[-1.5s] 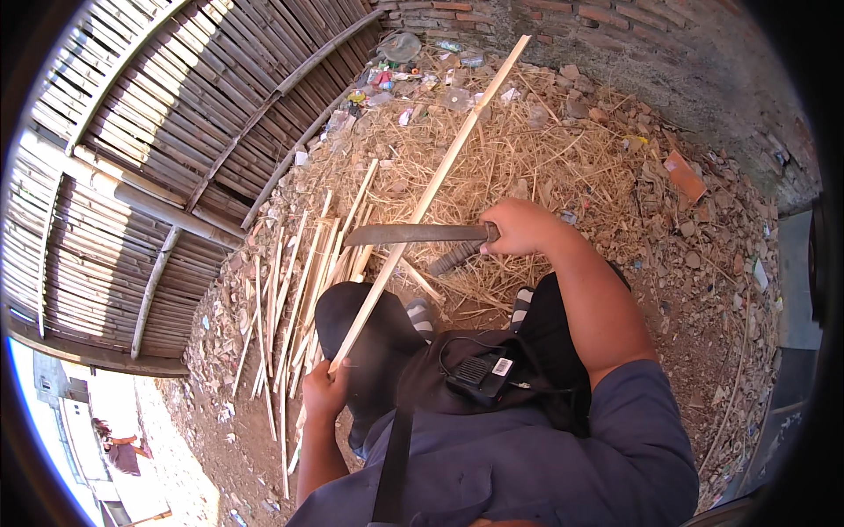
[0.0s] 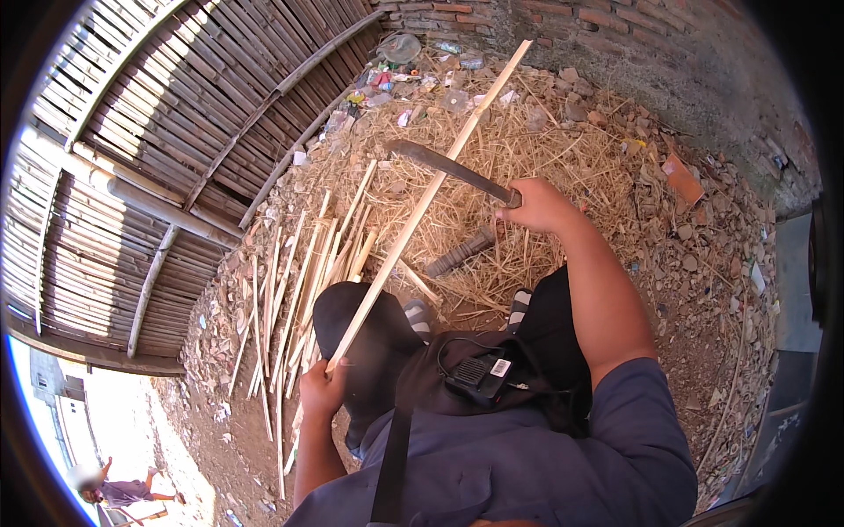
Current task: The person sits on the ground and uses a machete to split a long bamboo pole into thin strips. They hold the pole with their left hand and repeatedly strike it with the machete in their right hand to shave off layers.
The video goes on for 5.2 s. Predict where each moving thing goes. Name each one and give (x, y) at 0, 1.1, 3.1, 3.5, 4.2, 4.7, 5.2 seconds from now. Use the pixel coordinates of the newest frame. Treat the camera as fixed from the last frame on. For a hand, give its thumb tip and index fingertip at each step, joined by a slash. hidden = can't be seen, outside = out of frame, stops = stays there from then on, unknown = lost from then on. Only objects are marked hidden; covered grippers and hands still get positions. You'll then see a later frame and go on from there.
machete: (458, 170) (431, 220) (436, 208) (440, 207) (444, 192) (453, 178) (450, 186)
right hand: (498, 217)/(511, 207) (487, 249)/(490, 233) (490, 242)/(494, 225) (492, 240)/(497, 224) (492, 228)/(499, 213) stops

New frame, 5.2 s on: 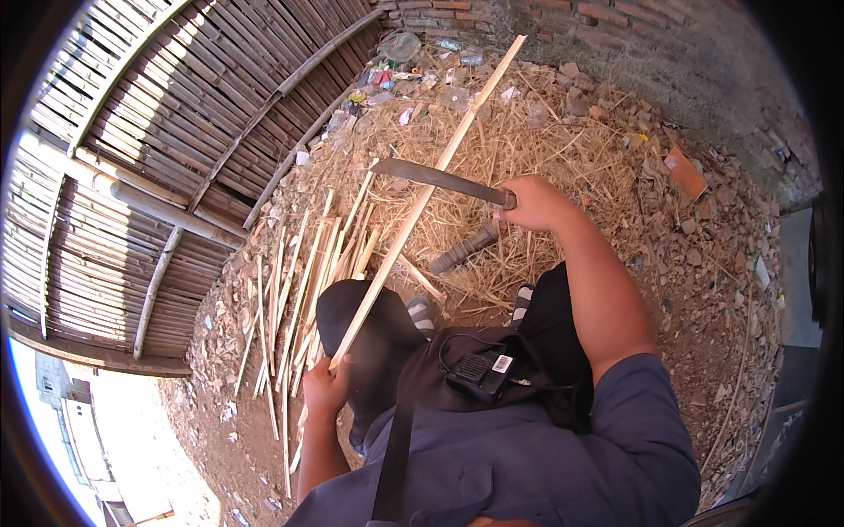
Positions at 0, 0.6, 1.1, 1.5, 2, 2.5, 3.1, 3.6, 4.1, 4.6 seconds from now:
machete: (451, 182) (440, 203) (438, 203) (437, 202) (438, 203) (436, 203) (434, 204) (434, 214) (437, 215) (434, 221)
right hand: (496, 220)/(504, 209) (491, 232)/(497, 219) (491, 230)/(496, 215) (490, 230)/(498, 216) (490, 232)/(498, 216) (489, 235)/(494, 220) (488, 238)/(492, 221) (492, 244)/(493, 229) stops

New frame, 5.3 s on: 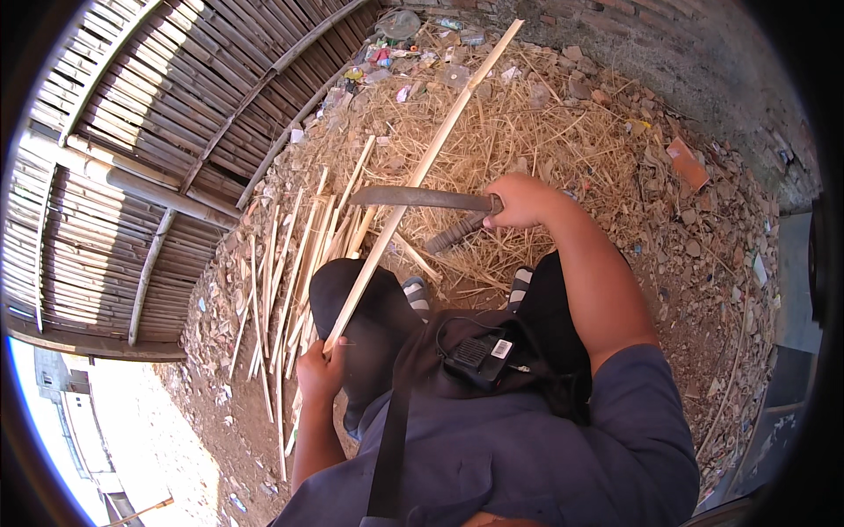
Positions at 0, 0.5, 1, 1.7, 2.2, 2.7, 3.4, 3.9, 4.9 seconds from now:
machete: (433, 198) (433, 176) (435, 187) (469, 135) (498, 107) (494, 113) (486, 92) (399, 216) (402, 224)
long bamboo strip: (404, 204) (400, 204) (405, 215) (408, 226) (401, 234) (331, 213) (297, 229) (408, 233) (424, 217)
left hand: (343, 339)/(330, 357) (344, 340)/(328, 359) (330, 354)/(313, 371) (325, 379)/(312, 390) (316, 390)/(305, 399) (307, 382)/(305, 396) (289, 364)/(289, 383) (331, 366)/(320, 381) (336, 358)/(331, 377)
right hand: (488, 228)/(493, 215) (485, 218)/(492, 204) (485, 217)/(500, 202) (511, 187)/(524, 179) (523, 165)/(537, 161) (528, 171)/(543, 160) (518, 165)/(535, 156) (454, 231)/(462, 214) (464, 246)/(474, 227)

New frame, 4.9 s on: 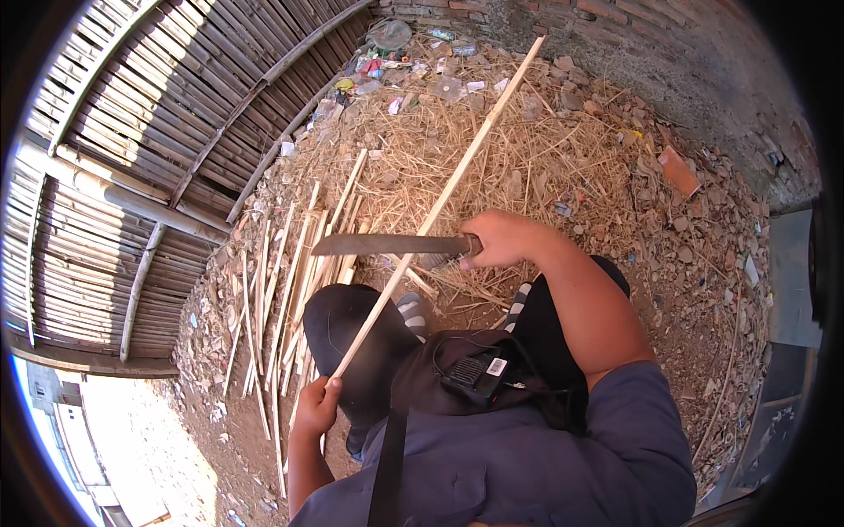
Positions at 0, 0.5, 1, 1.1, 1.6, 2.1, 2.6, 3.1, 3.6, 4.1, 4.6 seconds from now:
machete: (402, 244) (403, 266) (411, 268) (425, 213) (417, 238) (413, 255) (418, 228) (435, 189) (450, 170) (449, 174) (430, 211)
right hand: (465, 265)/(475, 245) (465, 272)/(469, 253) (470, 272)/(481, 251) (480, 251)/(490, 234) (479, 260)/(488, 240) (479, 265)/(482, 245) (479, 250)/(486, 232) (485, 230)/(495, 220) (491, 220)/(501, 209) (491, 223)/(501, 211) (485, 240)/(491, 223)

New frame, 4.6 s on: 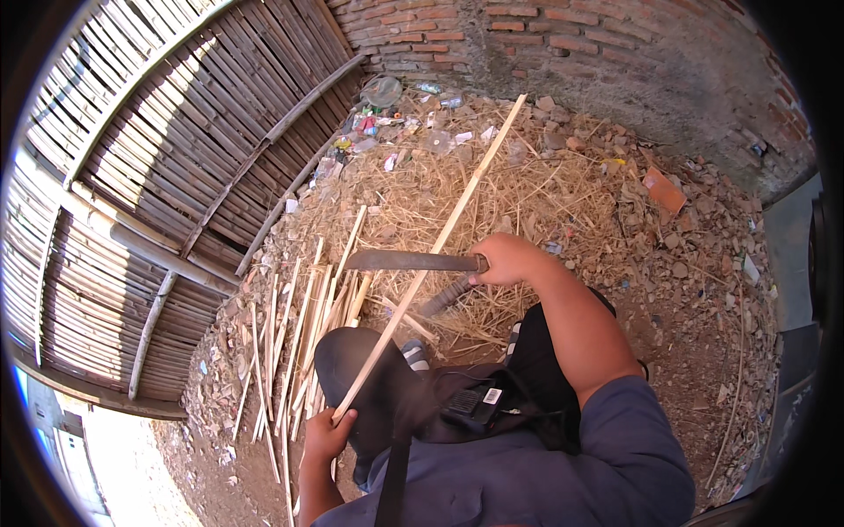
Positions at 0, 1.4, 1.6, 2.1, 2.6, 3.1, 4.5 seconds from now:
machete: (422, 261) (444, 218) (439, 228) (448, 218) (439, 238) (425, 267) (430, 256)
right hand: (474, 283)/(480, 268) (483, 262)/(491, 247) (483, 266)/(488, 251) (486, 260)/(494, 247) (483, 271)/(490, 257) (480, 287)/(483, 269) (482, 283)/(483, 265)

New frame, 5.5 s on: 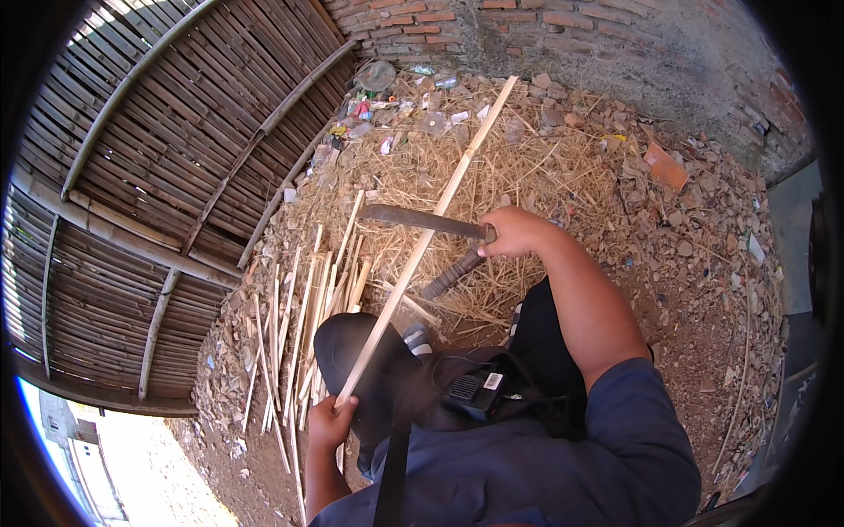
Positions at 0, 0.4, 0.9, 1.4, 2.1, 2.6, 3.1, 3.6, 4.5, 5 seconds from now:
machete: (433, 221) (433, 222) (431, 220) (434, 217) (421, 239) (432, 215) (438, 206) (417, 252) (426, 227) (425, 228)
right hand: (483, 256)/(486, 240) (482, 257)/(485, 237) (481, 256)/(483, 234) (482, 256)/(484, 234) (477, 267)/(476, 250) (480, 253)/(483, 237) (480, 248)/(487, 230) (473, 271)/(473, 253) (477, 261)/(481, 241) (477, 260)/(480, 240)

